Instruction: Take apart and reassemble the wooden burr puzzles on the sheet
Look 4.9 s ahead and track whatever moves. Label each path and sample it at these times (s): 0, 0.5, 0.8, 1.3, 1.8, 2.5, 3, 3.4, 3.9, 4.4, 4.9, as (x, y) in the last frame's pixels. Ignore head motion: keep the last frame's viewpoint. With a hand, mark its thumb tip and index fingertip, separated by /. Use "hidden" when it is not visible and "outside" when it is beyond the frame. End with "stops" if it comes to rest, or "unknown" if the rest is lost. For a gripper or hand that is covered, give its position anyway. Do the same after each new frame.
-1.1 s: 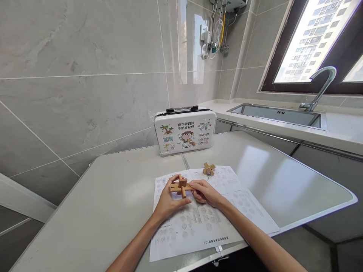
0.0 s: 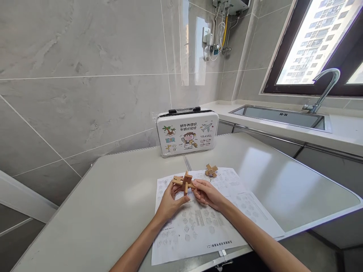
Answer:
flat notched wooden puzzle slat: (187, 181) (188, 181) (187, 182) (175, 179) (168, 181) stops
flat wooden puzzle slat with C-shaped cutout: (184, 184) (185, 183) (186, 179) (189, 174) (188, 175) (186, 178) (183, 183) stops
flat wooden puzzle slat with closed slot: (186, 187) (187, 185) (189, 179) (191, 176) (190, 176) (188, 180) (186, 185) (186, 186) (190, 186) (193, 184) (192, 184)
left hand: (190, 197)/(185, 179) (187, 192)/(185, 184) (185, 188)/(183, 188) (174, 180)/(171, 182) (168, 182)/(165, 185) (170, 177)/(171, 181) (175, 179)/(178, 183) (176, 180)/(179, 182) (177, 180)/(180, 183) stops
right hand: (192, 181)/(196, 190) (193, 183)/(194, 192) (194, 181)/(194, 190) (196, 176)/(196, 184) (195, 177)/(195, 186) (193, 180)/(194, 189) (193, 182)/(192, 188) (193, 184)/(185, 180) (194, 182)/(188, 180) (196, 178)/(191, 180) (196, 180)/(191, 179)

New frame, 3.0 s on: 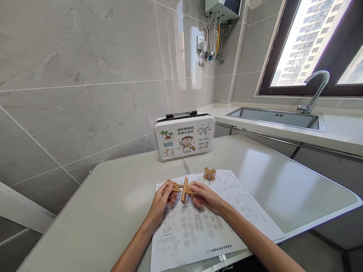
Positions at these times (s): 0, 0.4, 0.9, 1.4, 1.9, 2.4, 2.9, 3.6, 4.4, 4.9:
flat wooden puzzle slat with closed slot: (185, 190) (185, 190) (189, 190) (192, 188) (191, 188) (192, 187) (192, 187) (196, 184) (198, 185) (194, 190)
left hand: (173, 184)/(177, 188) (175, 184)/(178, 187) (176, 185)/(179, 187) (178, 186)/(179, 187) (178, 186)/(180, 187) (177, 186)/(179, 187) (177, 186)/(180, 187) (178, 186)/(179, 187) (179, 187)/(177, 188) (179, 191)/(176, 193)
right hand: (191, 187)/(191, 192) (192, 188)/(184, 184) (193, 186)/(187, 184) (194, 182)/(190, 184) (195, 184)/(189, 183) (194, 184)/(190, 183) (195, 185)/(190, 182) (196, 183)/(196, 181) (196, 182)/(192, 178) (195, 188)/(193, 180)

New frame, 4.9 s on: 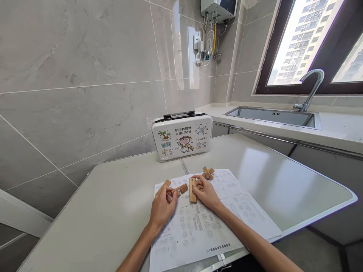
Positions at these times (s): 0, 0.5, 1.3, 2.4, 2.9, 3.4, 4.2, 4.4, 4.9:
flat wooden puzzle slat with C-shaped cutout: (180, 190) (181, 192) (178, 192) (170, 189) (167, 189) stops
flat wooden puzzle slat with closed slot: (193, 190) (192, 194) (189, 197) (173, 194) (172, 189) (170, 192) stops
small light wooden block burr puzzle: (208, 174) (208, 174) (208, 174) (208, 174) (208, 174) (208, 174) (207, 172) (205, 172) (192, 175)
left hand: (178, 192)/(174, 194) (180, 196)/(178, 192) (182, 198)/(179, 194) (174, 194)/(168, 183) (177, 195)/(174, 184) (187, 208)/(193, 202) (187, 207)/(193, 203) (187, 207)/(193, 203) (184, 200)/(186, 196)
right hand: (193, 188)/(191, 180) (193, 191)/(190, 184) (191, 194)/(187, 188) (190, 202)/(180, 193) (190, 198)/(182, 193) (194, 188)/(192, 178) (198, 181)/(205, 170) (199, 182)/(204, 171) (194, 184)/(196, 178)

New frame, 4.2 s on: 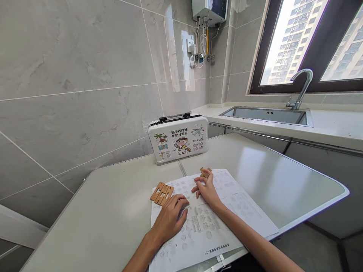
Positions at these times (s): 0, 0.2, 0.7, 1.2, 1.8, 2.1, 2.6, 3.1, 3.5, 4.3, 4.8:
small light wooden block burr puzzle: (205, 174) (203, 173) (190, 177) (179, 194) (179, 198) (180, 200) (180, 199) (178, 197) (182, 200) (183, 201) (180, 197)
left hand: (186, 210)/(191, 205) (185, 210)/(191, 206) (183, 203)/(184, 198) (183, 200)/(178, 186) (184, 204)/(178, 192) (186, 207)/(179, 191) (185, 203)/(178, 192) (184, 201)/(178, 191) (188, 210)/(182, 190) (189, 211)/(183, 191) (186, 205)/(178, 188)
right hand: (195, 182)/(203, 172) (197, 183)/(202, 173) (192, 186)/(194, 179) (187, 198)/(187, 195) (184, 200)/(183, 205) (185, 204)/(186, 197) (183, 200)/(182, 193) (183, 194)/(180, 190) (186, 193)/(179, 191) (184, 196)/(182, 193) (186, 189)/(184, 197)

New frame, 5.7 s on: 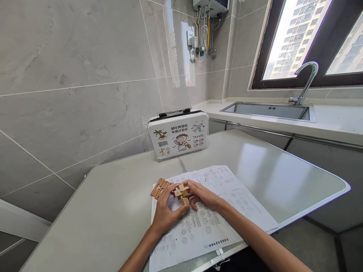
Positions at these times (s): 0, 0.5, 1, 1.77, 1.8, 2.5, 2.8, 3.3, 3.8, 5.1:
small light wooden block burr puzzle: (183, 193) (182, 193) (177, 186) (179, 190) (179, 190) (181, 191) (183, 191) (181, 195) (176, 203) (169, 202)
left hand: (187, 204)/(181, 185) (188, 204)/(181, 185) (177, 191)/(170, 180) (183, 196)/(177, 184) (183, 196)/(177, 184) (184, 198)/(176, 185) (184, 200)/(178, 188) (185, 202)/(180, 186) (182, 204)/(183, 189) (147, 179)/(148, 181)
right hand: (187, 185)/(180, 189) (184, 190)/(181, 189) (183, 194)/(184, 179) (184, 188)/(182, 187) (184, 188)/(182, 187) (191, 179)/(193, 181) (191, 187)/(194, 185) (188, 195)/(188, 194) (182, 199)/(179, 200) (187, 193)/(184, 195)

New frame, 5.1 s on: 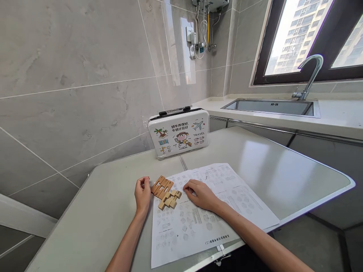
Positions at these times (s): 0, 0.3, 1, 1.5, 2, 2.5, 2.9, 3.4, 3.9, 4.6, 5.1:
flat notched wooden puzzle slat: (158, 184) (158, 184) (158, 184) (158, 184) (161, 183) (162, 180) (163, 179) (163, 181) (163, 180) (185, 174) (200, 237)
flat wooden puzzle slat with C-shaped cutout: (162, 187) (162, 187) (162, 187) (162, 187) (166, 184) (165, 183) (165, 182) (165, 182) (165, 182) (188, 178) (216, 194)
flat wooden puzzle slat with closed slot: (166, 190) (166, 190) (166, 190) (166, 190) (166, 190) (167, 188) (167, 188) (165, 187) (165, 185) (191, 176) (247, 195)
left hand: (148, 177)/(149, 179) (149, 177)/(149, 178) (150, 178)/(150, 179) (155, 181)/(154, 182) (166, 187)/(160, 184) (166, 186)/(160, 185) (165, 187)/(160, 183) (162, 186)/(160, 187) (159, 185)/(160, 185) (191, 174)/(192, 180) (200, 177)/(202, 181)
right hand: (188, 191)/(184, 193) (188, 191)/(184, 194) (189, 193)/(184, 194) (202, 201)/(198, 203) (221, 205)/(217, 208) (221, 205)/(217, 208) (221, 206)/(218, 208) (222, 206)/(218, 209) (221, 205)/(218, 208) (221, 205)/(218, 208) (205, 228)/(202, 212)

